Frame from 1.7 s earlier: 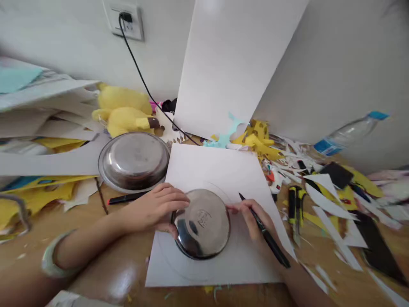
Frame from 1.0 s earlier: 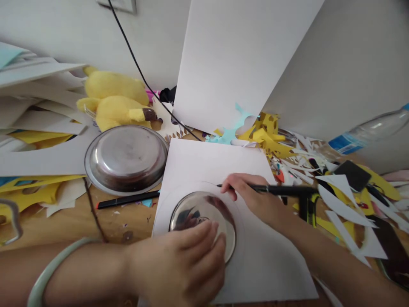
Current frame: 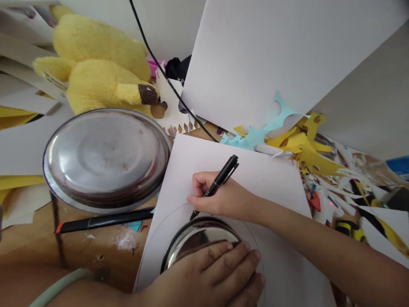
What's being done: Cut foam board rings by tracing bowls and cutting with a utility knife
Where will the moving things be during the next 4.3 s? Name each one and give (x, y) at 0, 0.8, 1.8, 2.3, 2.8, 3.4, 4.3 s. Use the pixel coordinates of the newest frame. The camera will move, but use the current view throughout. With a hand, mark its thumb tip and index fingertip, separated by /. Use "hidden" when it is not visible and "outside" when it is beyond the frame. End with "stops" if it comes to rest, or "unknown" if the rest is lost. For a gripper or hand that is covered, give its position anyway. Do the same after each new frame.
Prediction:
small steel dish: (208, 266) (207, 264) (209, 268) (209, 266) (209, 267) (210, 279) (212, 290)
black pen: (215, 186) (226, 186) (266, 204) (269, 207) (280, 217) (303, 250) outside
left hand: (244, 299)/(263, 281) (242, 294)/(260, 278) (246, 304)/(261, 278) (247, 305)/(263, 279) (249, 305)/(260, 277) outside/(254, 280) outside/(255, 278)
right hand: (191, 202)/(203, 199) (204, 201)/(214, 197) (232, 206)/(244, 209) (235, 205)/(248, 210) (241, 211)/(255, 217) (260, 229)/(274, 240) (275, 264)/(292, 291)

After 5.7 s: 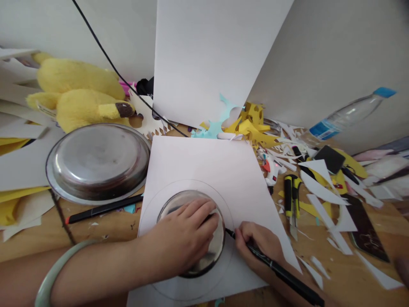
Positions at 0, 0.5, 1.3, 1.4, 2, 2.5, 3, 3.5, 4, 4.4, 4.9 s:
small steel dish: (191, 233) (191, 233) (190, 233) (191, 233) (190, 238) (186, 239) (186, 240) (186, 241) (185, 241) (185, 240) (188, 235)
black pen: (272, 266) (271, 290) outside outside outside outside outside outside outside outside (196, 183)
left hand: (210, 236)/(219, 221) (209, 234)/(217, 222) (208, 235)/(217, 222) (209, 236)/(218, 222) (188, 239)/(220, 218) (188, 237)/(203, 249) (188, 239)/(199, 249) (187, 238)/(199, 247) (187, 237)/(200, 246) (186, 235)/(198, 247) (200, 254)/(204, 250)
right hand: (239, 230)/(247, 246) (239, 245)/(245, 267) (219, 281)/outside (215, 283)/outside (171, 300)/outside (172, 285)/(172, 305) (172, 282)/(171, 302) (173, 280)/(170, 303) (162, 269)/(158, 284) (153, 273)/(155, 292) (161, 190)/(165, 188)

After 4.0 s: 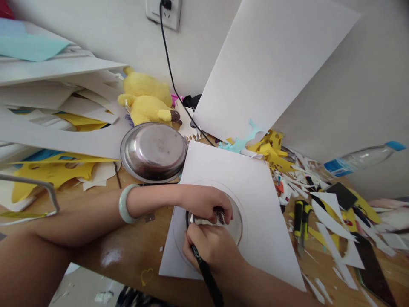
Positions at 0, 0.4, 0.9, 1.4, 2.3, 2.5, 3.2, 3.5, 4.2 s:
black pen: (204, 267) (209, 264) (241, 174) (182, 192) (179, 193) (180, 187) (194, 171) (194, 175) (197, 172)
left hand: (215, 220)/(226, 227) (214, 218)/(225, 228) (224, 235)/(227, 234) (243, 270)/(230, 230) (229, 250)/(232, 231) (228, 248)/(231, 231) (227, 246)/(231, 230) stops
right hand: (195, 237)/(191, 247) (195, 233)/(195, 247) (215, 173)/(212, 175) (176, 205)/(178, 209) (173, 205)/(181, 207) (174, 198)/(180, 200) (185, 178)/(190, 185) (186, 181)/(191, 187) (189, 177)/(194, 184)

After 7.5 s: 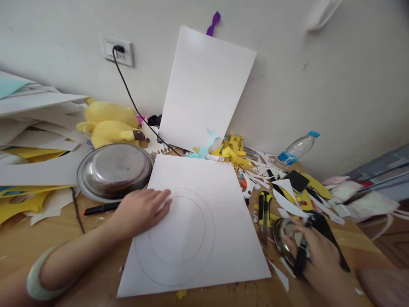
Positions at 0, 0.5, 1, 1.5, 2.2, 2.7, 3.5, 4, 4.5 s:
yellow and black utility knife: (265, 213) (265, 213) (268, 208) (232, 172) (214, 180) stops
left hand: (169, 203)/(166, 202) (153, 187)/(150, 182) (155, 189)/(151, 184) (156, 180)/(159, 179) (159, 182)/(161, 180) (161, 184)/(162, 182) stops

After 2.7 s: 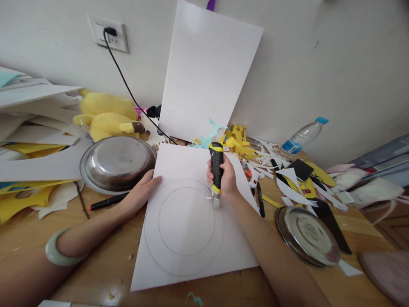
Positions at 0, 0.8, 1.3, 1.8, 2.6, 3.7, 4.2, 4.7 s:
white foam board with drawn circles: (199, 211) (199, 211) (199, 212) (199, 211) (200, 211) (200, 211) (201, 211) (191, 201)
left hand: (164, 175)/(165, 173) (165, 175)/(165, 173) (164, 176)/(165, 173) (165, 176)/(166, 172) (166, 178)/(166, 171) (162, 172)/(165, 169) (164, 173)/(166, 173) (146, 158)/(151, 159)
right hand: (219, 164)/(217, 160) (218, 165)/(217, 160) (218, 165)/(216, 161) (217, 165)/(216, 161) (216, 166)/(214, 163) (220, 164)/(218, 158) (259, 174)/(258, 167) (277, 179)/(270, 184)

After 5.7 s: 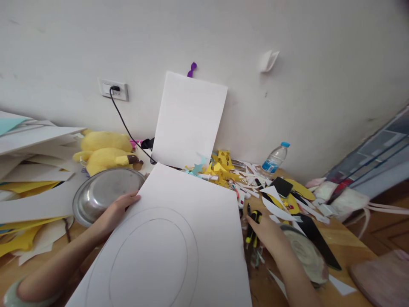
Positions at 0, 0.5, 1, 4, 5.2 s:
small steel dish: (303, 256) (297, 257) (234, 220) hidden hidden
large steel bowl: (109, 196) (109, 196) (109, 196) (222, 224) (222, 226)
yellow and black utility knife: (254, 239) (257, 248) stops
white foam board with drawn circles: (179, 247) (182, 253) hidden (182, 262) (182, 260)
left hand: (143, 195)/(151, 195) (153, 201)/(159, 201) unknown

